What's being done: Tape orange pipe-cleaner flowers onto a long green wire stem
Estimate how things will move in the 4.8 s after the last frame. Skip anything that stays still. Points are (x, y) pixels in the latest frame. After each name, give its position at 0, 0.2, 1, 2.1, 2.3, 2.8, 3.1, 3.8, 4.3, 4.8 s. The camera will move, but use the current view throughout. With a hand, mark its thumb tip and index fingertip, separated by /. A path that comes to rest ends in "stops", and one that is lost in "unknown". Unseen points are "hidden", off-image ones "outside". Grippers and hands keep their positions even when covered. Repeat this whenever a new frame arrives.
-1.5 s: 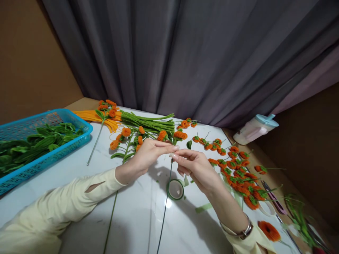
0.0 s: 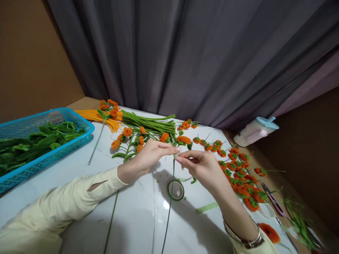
strip of green floral tape: (176, 156) (177, 156) (176, 157) hidden hidden (181, 159) (176, 167) (177, 167) (176, 165) (176, 158)
left hand: (182, 149)/(182, 155) (182, 149)/(183, 155) (183, 149)/(183, 156) (184, 151)/(184, 159) (185, 151)/(183, 160) (181, 147)/(184, 152) (182, 148)/(186, 148) (184, 148)/(185, 154) (182, 146)/(183, 156) (182, 146)/(181, 158)
right hand: (173, 158)/(178, 165) (174, 156)/(177, 164) (171, 157)/(179, 159) (179, 157)/(184, 160) (181, 157)/(183, 159) (181, 148)/(184, 144) (181, 140)/(183, 139) (190, 148)/(196, 150) (187, 152)/(186, 147) (174, 159)/(173, 160)

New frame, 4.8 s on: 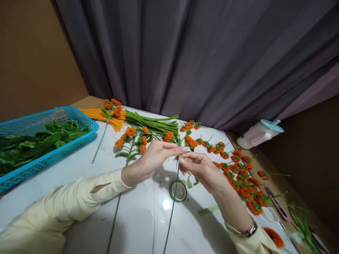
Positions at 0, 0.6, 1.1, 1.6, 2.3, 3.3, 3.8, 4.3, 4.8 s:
green wire stem with orange flowers: (179, 166) (179, 167) (182, 167) (182, 167) (186, 168) (190, 169) (183, 166) (182, 166) (188, 169)
strip of green floral tape: (181, 159) (187, 172) (187, 172) (183, 162) hidden hidden hidden hidden hidden
left hand: (187, 147)/(186, 160) (188, 150)/(179, 162) (188, 152)/(184, 162) (187, 152)/(180, 166) (196, 157)/(187, 170) (197, 154)/(194, 169) (195, 149)/(187, 163) (195, 149)/(195, 164) (199, 151)/(198, 169)
right hand: (179, 160)/(178, 162) (181, 159)/(185, 170) (183, 160)/(186, 167) (183, 161)/(181, 162) (181, 165)/(183, 176) (186, 172)/(190, 182) (182, 157)/(181, 166) (183, 158)/(180, 169) (185, 167)/(183, 172)

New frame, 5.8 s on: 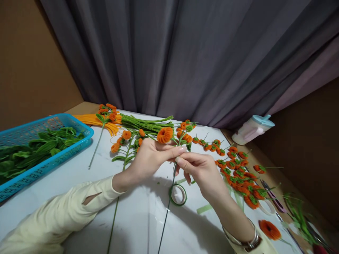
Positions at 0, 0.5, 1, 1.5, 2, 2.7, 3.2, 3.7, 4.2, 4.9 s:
green wire stem with orange flowers: (175, 167) (178, 167) (182, 168) (181, 165) (170, 164) (171, 166) (171, 166) (174, 167) (176, 169) (174, 166)
left hand: (186, 148)/(180, 165) (187, 149)/(184, 165) (191, 156)/(193, 173) (191, 151)/(189, 169) (183, 149)/(182, 152) (188, 153)/(181, 157) (185, 151)/(179, 156) (185, 150)/(183, 163) (187, 155)/(181, 167) (184, 153)/(177, 149)
right hand: (174, 157)/(170, 164) (175, 158)/(176, 169) (182, 168)/(179, 175) (179, 165)/(176, 176) (170, 156)/(172, 174) (170, 157)/(173, 173) (172, 157)/(172, 174) (171, 160)/(174, 177) (175, 165)/(172, 174) (173, 158)/(170, 164)

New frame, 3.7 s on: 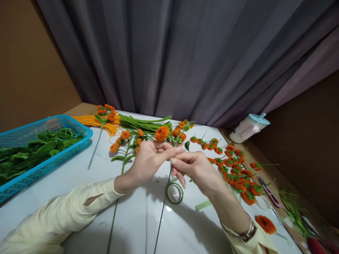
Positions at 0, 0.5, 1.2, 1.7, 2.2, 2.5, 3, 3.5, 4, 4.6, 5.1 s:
green wire stem with orange flowers: (172, 164) (174, 166) (172, 163) (170, 165) (170, 168) (169, 168) (166, 171) (166, 170) (167, 158) (163, 156) (164, 155)
left hand: (183, 148)/(180, 161) (184, 153)/(179, 165) (181, 151)/(175, 148) (180, 140)/(174, 144) (173, 144)/(171, 152) (176, 148)/(176, 155) (168, 151)/(195, 130) (168, 152)/(199, 136) (169, 125)/(165, 131) (170, 140)/(169, 140) (163, 137)/(171, 138)
right hand: (169, 158)/(172, 175) (172, 163)/(170, 171) (171, 156)/(168, 162) (167, 157)/(165, 164) (168, 160)/(165, 165) (168, 159)/(169, 169) (166, 159)/(164, 172) (166, 159)/(164, 171) (163, 158)/(158, 165) (160, 155)/(157, 165) (161, 155)/(158, 164)

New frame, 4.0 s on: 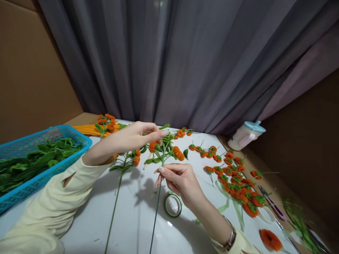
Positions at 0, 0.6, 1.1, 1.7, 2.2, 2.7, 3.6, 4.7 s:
green wire stem with orange flowers: (163, 168) (160, 166) (161, 165) (162, 167) (162, 169) (161, 169) (160, 175) (160, 171)
left hand: (165, 136)/(161, 141) (166, 149)/(166, 149) (160, 147)/(167, 147) (165, 148)/(169, 147) (164, 151)/(170, 152) (164, 150)/(164, 144) (162, 162)/(166, 167) unknown
right hand: (159, 168)/(155, 175) (156, 165)/(153, 175) (157, 165)/(155, 174) (158, 167)/(158, 182) (158, 167)/(158, 181) (158, 167)/(157, 179) (159, 168)/(153, 178) (158, 166)/(156, 174)

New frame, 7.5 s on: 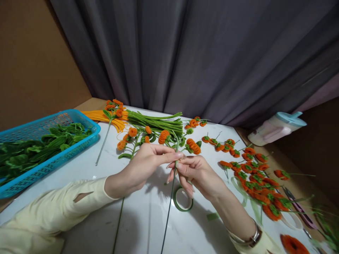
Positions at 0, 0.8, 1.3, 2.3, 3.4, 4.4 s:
small green pipe-cleaner leaf: hidden hidden hidden (205, 183) (208, 182) (203, 174)
left hand: (183, 154)/(179, 169) (191, 161)/(184, 172) (190, 159)/(184, 177) (183, 158)/(187, 159) stops
right hand: (174, 163)/(168, 172) (179, 170)/(177, 183) (179, 169)/(176, 181) (212, 177)/(214, 180) (208, 175)/(201, 182) (201, 167)/(199, 169)

